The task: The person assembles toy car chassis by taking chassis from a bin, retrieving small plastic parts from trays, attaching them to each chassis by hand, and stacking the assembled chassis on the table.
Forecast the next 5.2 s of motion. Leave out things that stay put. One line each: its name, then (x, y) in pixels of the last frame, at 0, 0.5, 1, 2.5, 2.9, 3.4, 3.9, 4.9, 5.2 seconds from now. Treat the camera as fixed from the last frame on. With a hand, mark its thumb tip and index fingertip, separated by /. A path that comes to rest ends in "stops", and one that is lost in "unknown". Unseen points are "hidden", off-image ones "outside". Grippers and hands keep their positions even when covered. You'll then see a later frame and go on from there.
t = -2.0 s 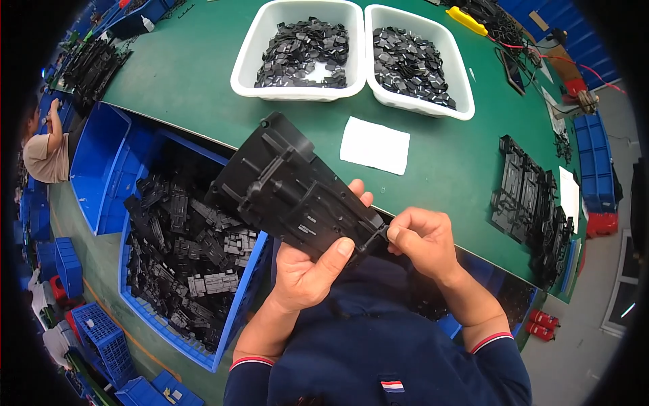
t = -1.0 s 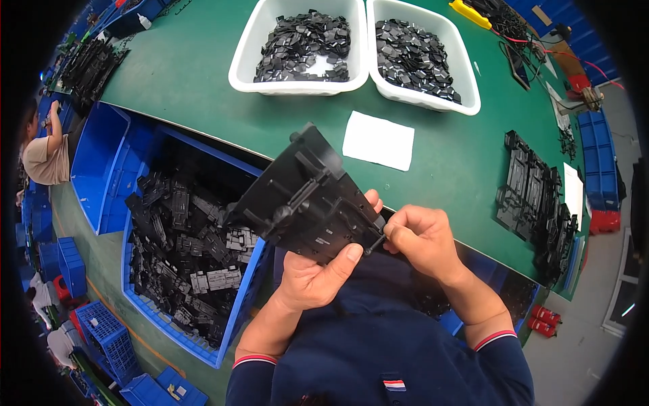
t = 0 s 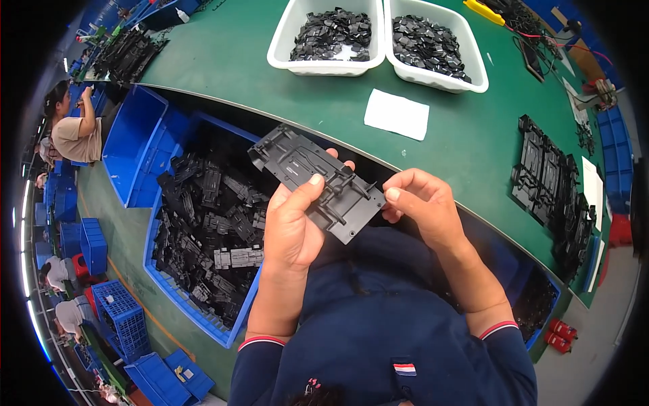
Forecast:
black toy car chassis: (315, 182) (325, 206) (336, 202) (297, 162) (297, 169) (297, 170) (335, 143) (355, 137) (356, 137)
small black plastic part: hidden hidden hidden hidden hidden hidden (444, 68) (402, 112) (400, 111)
left hand: (320, 175)/(325, 152) (319, 196)/(335, 176) (327, 195)/(347, 173) (307, 171)/(306, 150) (306, 177)/(304, 155) (307, 178)/(305, 155) (354, 162)/(349, 136) (374, 151)/(368, 127) (376, 150)/(370, 127)
right hand: (391, 190)/(386, 190) (390, 216)/(378, 204) (399, 225)/(395, 210) (400, 61)/(399, 59) (408, 52)/(411, 54) (405, 49)/(408, 48) (450, 66)/(447, 62) (409, 110)/(408, 107) (406, 108)/(407, 106)

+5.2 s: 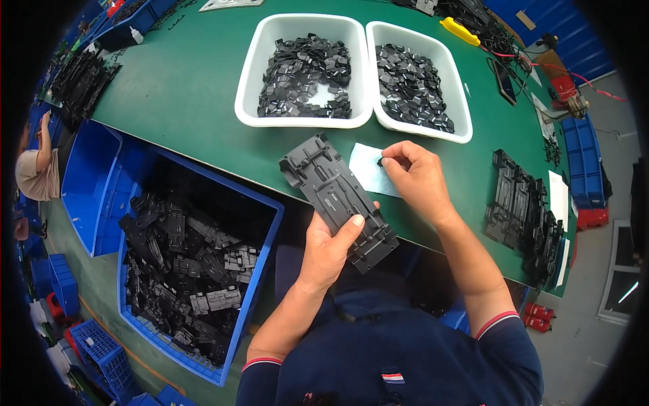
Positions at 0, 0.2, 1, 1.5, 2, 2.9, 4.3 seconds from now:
black toy car chassis: (339, 201) (339, 201) (318, 209) (316, 212) (316, 209) (314, 205) (271, 229)
small black plastic part: (380, 162) (380, 160) (394, 267) (378, 276) (372, 275) (369, 272) hidden
left hand: (362, 217)/(352, 187) (363, 217)/(353, 186) (348, 226)/(336, 186) (352, 234)/(338, 195) (356, 234)/(337, 193) (359, 236)/(337, 194) (297, 252)/(288, 220)
right hand: (387, 160)/(387, 156) (387, 159)/(388, 154) (399, 265)/(402, 271) (380, 277)/(384, 280) (377, 277)/(380, 278) (376, 275)/(373, 276) (320, 92)/(325, 89)

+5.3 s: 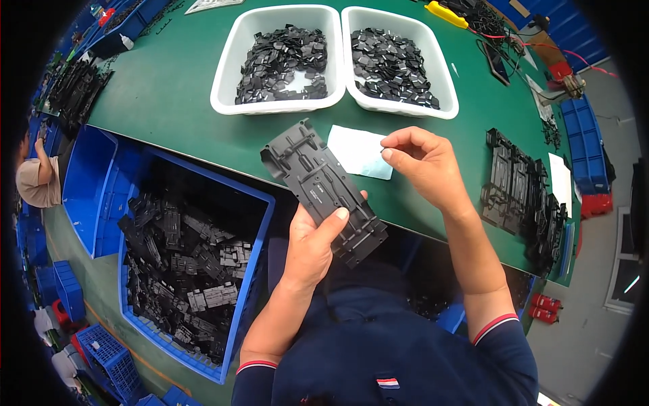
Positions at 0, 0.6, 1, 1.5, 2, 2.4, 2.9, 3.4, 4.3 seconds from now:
black toy car chassis: (323, 191) (325, 187) (326, 188) (331, 193) (357, 209) (360, 208) (360, 211) (365, 213) (365, 214)
small black plastic part: (383, 150) (364, 143) (363, 142) (386, 169) (399, 202) (402, 203) (398, 201) (401, 199) (399, 191)
left hand: (347, 210)/(340, 176) (344, 205)/(343, 176) (344, 203)/(347, 180) (353, 220)/(352, 186) (377, 247)/(380, 215) (380, 255)/(383, 225) (380, 251)/(385, 235) (381, 250)/(383, 247) (381, 247)/(373, 256)
right hand: (386, 152)/(384, 145) (368, 143)/(366, 138) (369, 140)/(367, 134) (396, 175)/(391, 170) (403, 206)/(402, 207) (405, 208)/(407, 207) (401, 208)/(403, 204) (403, 207)/(404, 202) (406, 199)/(408, 200)

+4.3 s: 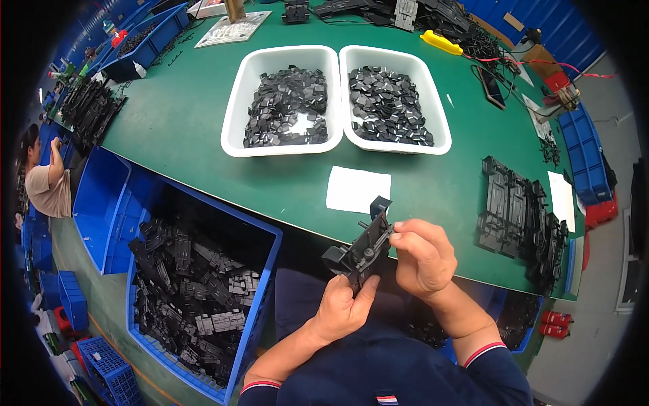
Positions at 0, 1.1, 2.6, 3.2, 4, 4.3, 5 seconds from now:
black toy car chassis: (363, 249) (327, 244) (308, 239) (315, 231) (323, 222) stops
small black plastic part: hidden hidden (374, 160) (392, 184) (364, 183) (363, 182) (371, 201)
left hand: (378, 279)/(371, 287) (347, 273)/(348, 241) (327, 263)/(323, 231) unknown
right hand: (399, 235)/(398, 237) (363, 216)/(363, 198) (379, 160)/(374, 145) (393, 182)/(391, 178) (371, 181)/(371, 178) (370, 180)/(370, 176) (383, 205)/(379, 201)

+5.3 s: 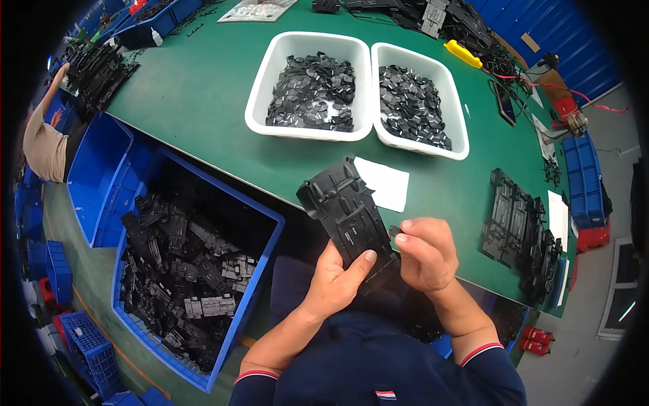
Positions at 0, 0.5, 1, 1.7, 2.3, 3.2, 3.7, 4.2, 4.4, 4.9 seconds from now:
black toy car chassis: (349, 221) (347, 217) (348, 217) (354, 223) (379, 224) (380, 219) (379, 220) (377, 222) (375, 219) (365, 225)
small black plastic part: (394, 231) (389, 183) (380, 179) (397, 215) (399, 248) (378, 252) (377, 252) (373, 255) (371, 251) hidden
left hand: (373, 251)/(372, 226) (365, 239)/(364, 214) (363, 236)/(364, 213) (373, 246)/(374, 223) (398, 274)/(399, 242) (387, 273)/(393, 257) (380, 272)/(386, 253) (389, 275)/(389, 262) (390, 273)/(391, 258) (388, 269)/(384, 240)
right hand: (401, 236)/(400, 235) (397, 188)/(396, 181) (386, 180)/(386, 173) (404, 221)/(402, 219) (405, 254)/(407, 255) (387, 259)/(386, 256) (386, 262)/(385, 254) (383, 265)/(378, 258) (381, 263)/(377, 254) (397, 258)/(417, 242)

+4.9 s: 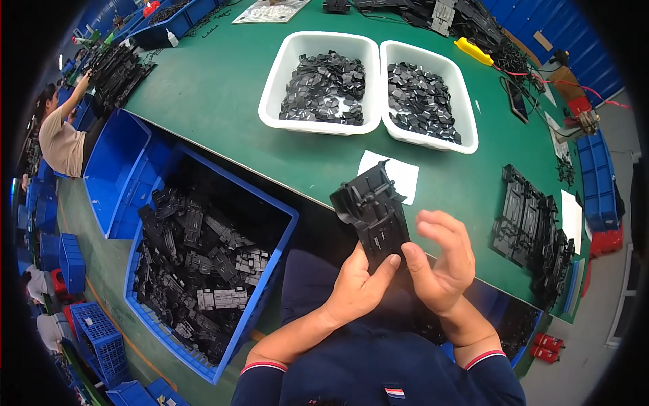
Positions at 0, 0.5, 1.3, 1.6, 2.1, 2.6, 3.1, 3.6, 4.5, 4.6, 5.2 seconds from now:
black toy car chassis: (375, 215) (438, 213) (539, 217) stops
black toy car chassis: hidden hidden hidden hidden hidden (228, 254) (227, 259) (217, 263) (280, 227) (280, 226) (303, 215)
left hand: (396, 259)/(394, 229) (439, 294)/(447, 233) unknown
right hand: (405, 246)/(423, 228) (429, 267)/(462, 217) (535, 223)/(550, 222) (511, 220)/(522, 217) (455, 224)/(455, 225) (466, 218)/(468, 217) (438, 199)/(445, 197) (429, 117)/(426, 107) (448, 99)/(451, 100) (450, 98)/(453, 98) (466, 122)/(463, 114)

